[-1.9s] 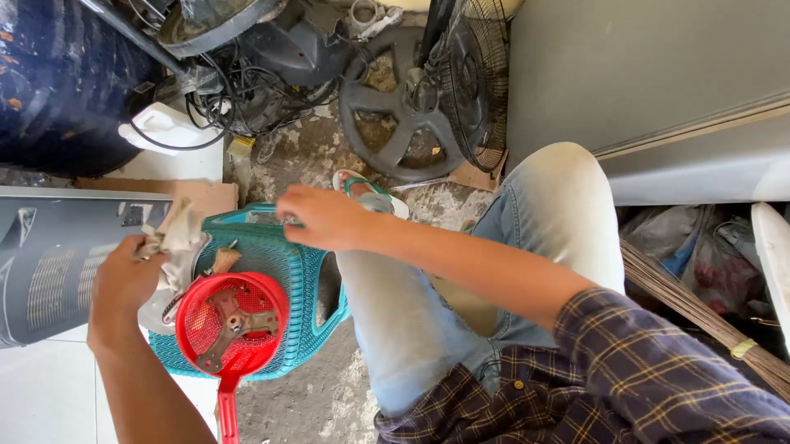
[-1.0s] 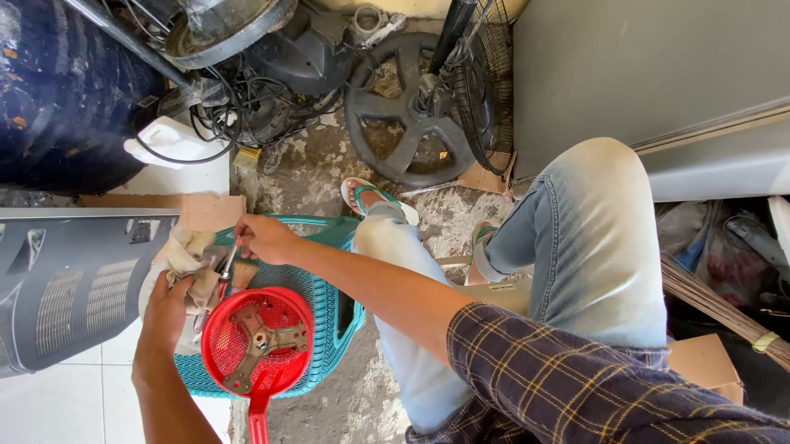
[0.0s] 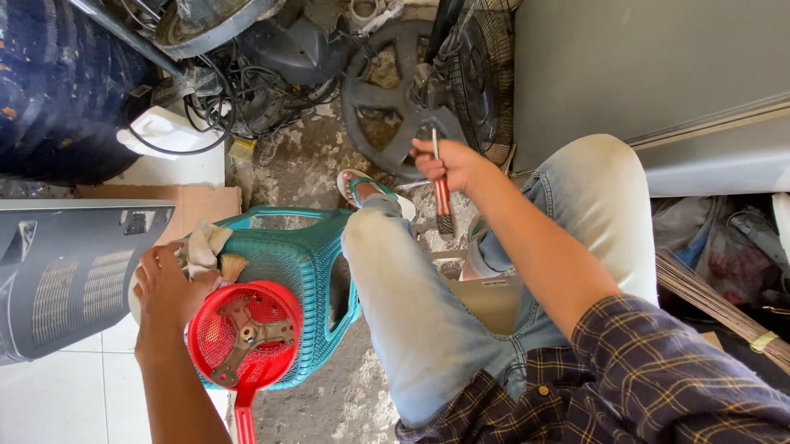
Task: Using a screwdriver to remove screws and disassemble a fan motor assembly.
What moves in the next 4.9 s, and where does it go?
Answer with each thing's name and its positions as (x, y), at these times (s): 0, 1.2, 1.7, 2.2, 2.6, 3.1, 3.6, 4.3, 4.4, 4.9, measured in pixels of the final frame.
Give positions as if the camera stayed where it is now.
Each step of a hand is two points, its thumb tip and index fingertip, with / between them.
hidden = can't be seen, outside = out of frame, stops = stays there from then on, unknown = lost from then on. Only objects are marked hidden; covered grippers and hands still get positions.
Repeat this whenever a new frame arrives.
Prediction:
red and white flag-pattern screwdriver: (442, 191) (530, 29) (515, 32) (507, 33) (520, 31) (499, 45) outside outside outside outside
crumpled beige rag: (201, 248) (183, 233) stops
left hand: (214, 278)/(176, 247) (558, 26)/(553, 47) unknown
right hand: (416, 138)/(417, 149) (525, 50)/(512, 33) (514, 56)/(495, 45) (514, 63)/(496, 34) (515, 63)/(512, 36) (498, 72)/(502, 39) (521, 20)/outside (539, 16)/(508, 4) (535, 19)/(504, 4) (528, 18)/(501, 7)

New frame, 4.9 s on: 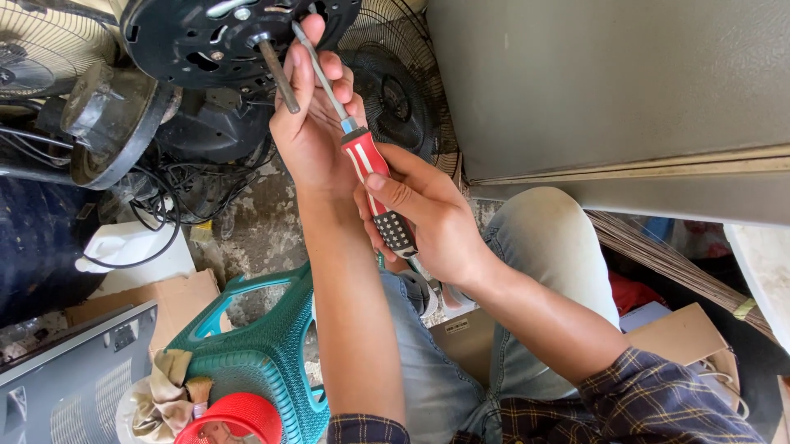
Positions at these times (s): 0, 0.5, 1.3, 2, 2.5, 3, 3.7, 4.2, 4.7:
red and white flag-pattern screwdriver: (363, 154) (367, 147) (378, 136) (377, 138) (381, 134) (381, 131) (374, 133) stops
left hand: (295, 60)/(315, 22) (307, 55)/(326, 15) (321, 57)/(339, 18) (328, 60)/(333, 9) (309, 39)/outside (306, 41)/outside (299, 33)/outside stops
right hand: (375, 180)/(348, 167) (380, 173)/(353, 152) (399, 155)/(361, 167) (383, 191)/(377, 171) (396, 176)/(380, 176) (433, 155)/(370, 173) (408, 178)/(352, 174) (431, 162)/(360, 165) (421, 173)/(370, 153)

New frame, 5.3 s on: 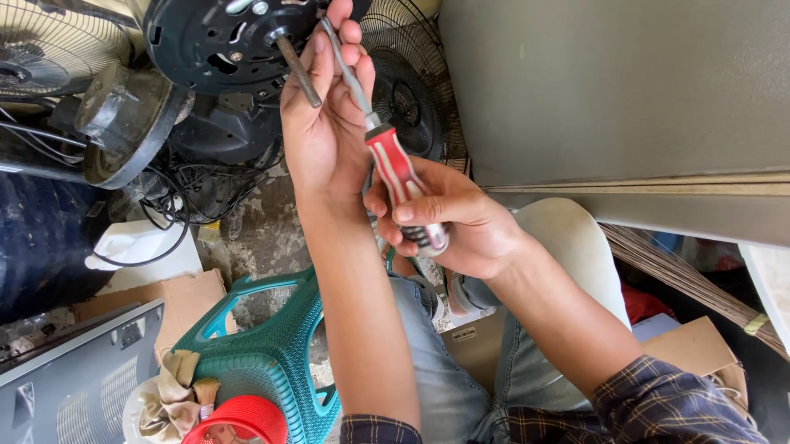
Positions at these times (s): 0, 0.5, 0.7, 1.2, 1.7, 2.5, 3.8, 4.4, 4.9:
red and white flag-pattern screwdriver: (388, 153) (383, 155) (394, 154) (390, 158) (444, 151) (476, 134) (459, 136) stops
left hand: (316, 50)/(339, 12) (315, 48)/(339, 12) (320, 49)/(343, 14) (315, 40)/(348, 16) (319, 49)/(342, 26) (332, 41)/(327, 31) (317, 57)/(330, 46) (324, 54)/(325, 42) (315, 56)/(331, 35)
right hand: (413, 202)/(380, 186) (405, 217)/(378, 178) (436, 173)/(380, 180) (423, 189)/(379, 175) (473, 191)/(443, 168) (501, 178)/(473, 154) (481, 177)/(453, 153) stops

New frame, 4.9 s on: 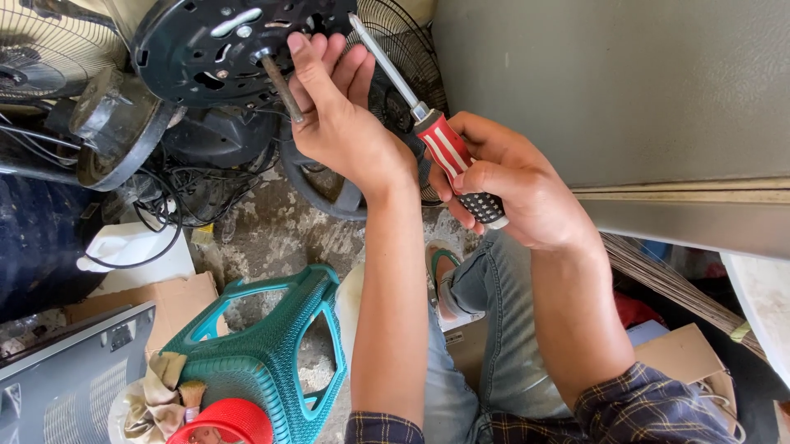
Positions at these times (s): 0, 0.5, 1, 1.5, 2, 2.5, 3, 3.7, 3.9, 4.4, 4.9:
red and white flag-pattern screwdriver: (439, 138) (440, 137) (439, 138) (446, 132) (434, 149) (412, 150) (386, 154) (388, 152) (389, 149) (388, 147) (380, 151)
left hand: (299, 61)/(317, 41) (303, 53)/(313, 37) (295, 58)/(329, 41) (328, 70)/(329, 57) (339, 50)/(363, 47) (330, 76)/(353, 50) (315, 81)/(338, 61) (316, 77)/(338, 58) (315, 77)/(337, 59) (326, 76)/(336, 61) (324, 75)/(334, 53)
right hand: (460, 180)/(435, 156) (461, 180)/(436, 157) (460, 179)/(438, 157) (465, 175)/(442, 151) (444, 186)/(432, 161) (422, 192)/(415, 150) (392, 191)/(392, 150) (396, 188)/(394, 150) (399, 186)/(396, 149) (395, 184)/(397, 138) (406, 179)/(384, 177)

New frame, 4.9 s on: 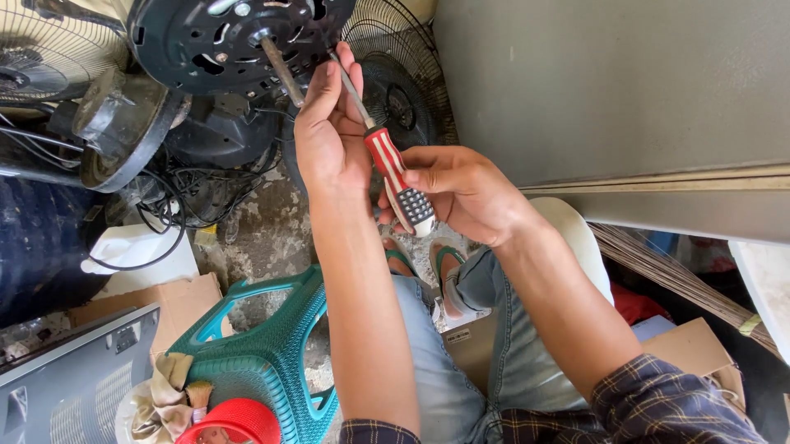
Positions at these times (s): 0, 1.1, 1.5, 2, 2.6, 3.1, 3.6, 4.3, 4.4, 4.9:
right hand: (409, 178)/(386, 176) (390, 208)/(384, 186) (388, 211)/(379, 178) (388, 214)/(381, 182) (418, 189)/(386, 197) (413, 196)/(378, 187) (409, 195)/(373, 179) (402, 195)/(386, 170) (389, 206)/(385, 170) (394, 196)/(386, 178)

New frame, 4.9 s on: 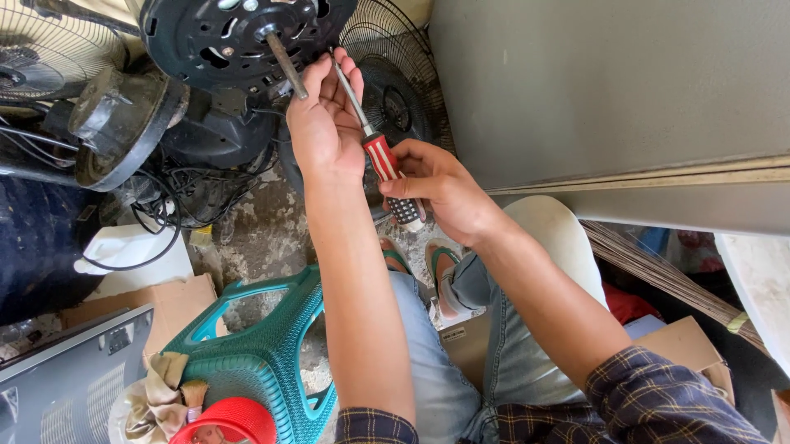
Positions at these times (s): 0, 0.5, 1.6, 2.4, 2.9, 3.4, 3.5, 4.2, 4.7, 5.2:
red and white flag-pattern screwdriver: (379, 154) (406, 151) (382, 200) (367, 189) (324, 200) (326, 187) (328, 186) (328, 185) (339, 179) (318, 185)
left hand: (318, 66)/(328, 55) (324, 68)/(334, 64) (236, 341)/(228, 342) (245, 239)/(234, 216) (251, 113)/(239, 87) (256, 110)/(247, 87) (258, 110)/(249, 88) (258, 110)/(252, 92) (276, 116)/(250, 93) (275, 112)/(249, 84)
right hand: (390, 187)/(383, 170) (412, 182)/(409, 174) (398, 222)/(393, 216) (379, 213)/(366, 207) (341, 224)/(328, 204) (340, 209)/(327, 195) (341, 209)/(327, 195) (340, 205)/(329, 194) (343, 210)/(347, 176) (330, 229)/(328, 203)

